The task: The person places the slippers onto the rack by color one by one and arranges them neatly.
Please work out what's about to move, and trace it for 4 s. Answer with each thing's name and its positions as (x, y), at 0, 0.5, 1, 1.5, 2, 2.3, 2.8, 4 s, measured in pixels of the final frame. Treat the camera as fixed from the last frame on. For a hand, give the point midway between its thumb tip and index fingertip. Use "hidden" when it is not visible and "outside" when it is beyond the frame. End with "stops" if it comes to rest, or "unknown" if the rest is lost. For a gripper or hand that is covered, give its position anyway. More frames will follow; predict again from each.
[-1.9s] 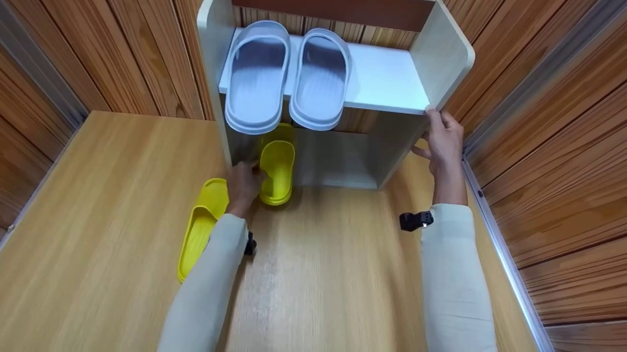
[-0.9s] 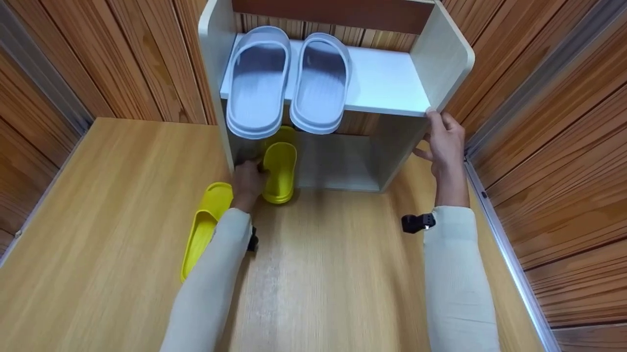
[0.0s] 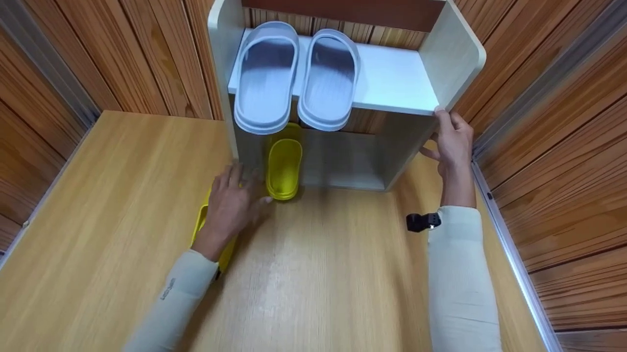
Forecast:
yellow slipper: (212, 232) (212, 232) (212, 232) (212, 232) (219, 229) (219, 227) (219, 226) (236, 216)
left hand: (269, 186) (244, 210) (217, 245) (203, 259) (212, 265) (213, 263) (211, 261) (227, 249)

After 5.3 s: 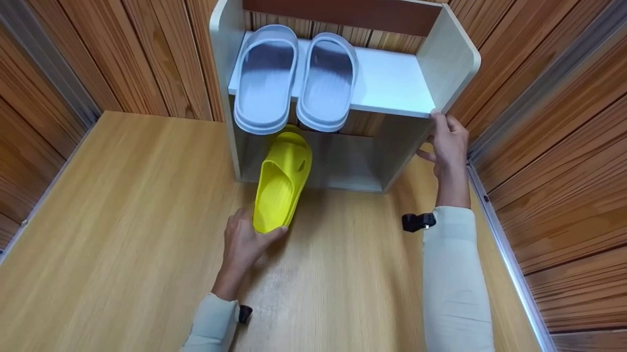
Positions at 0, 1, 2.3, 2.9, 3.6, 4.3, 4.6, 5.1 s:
yellow slipper: (282, 183) (300, 167) (314, 161) (317, 162) (319, 163) stops
left hand: (279, 219) (302, 199) (317, 185) (318, 189) (321, 189) stops

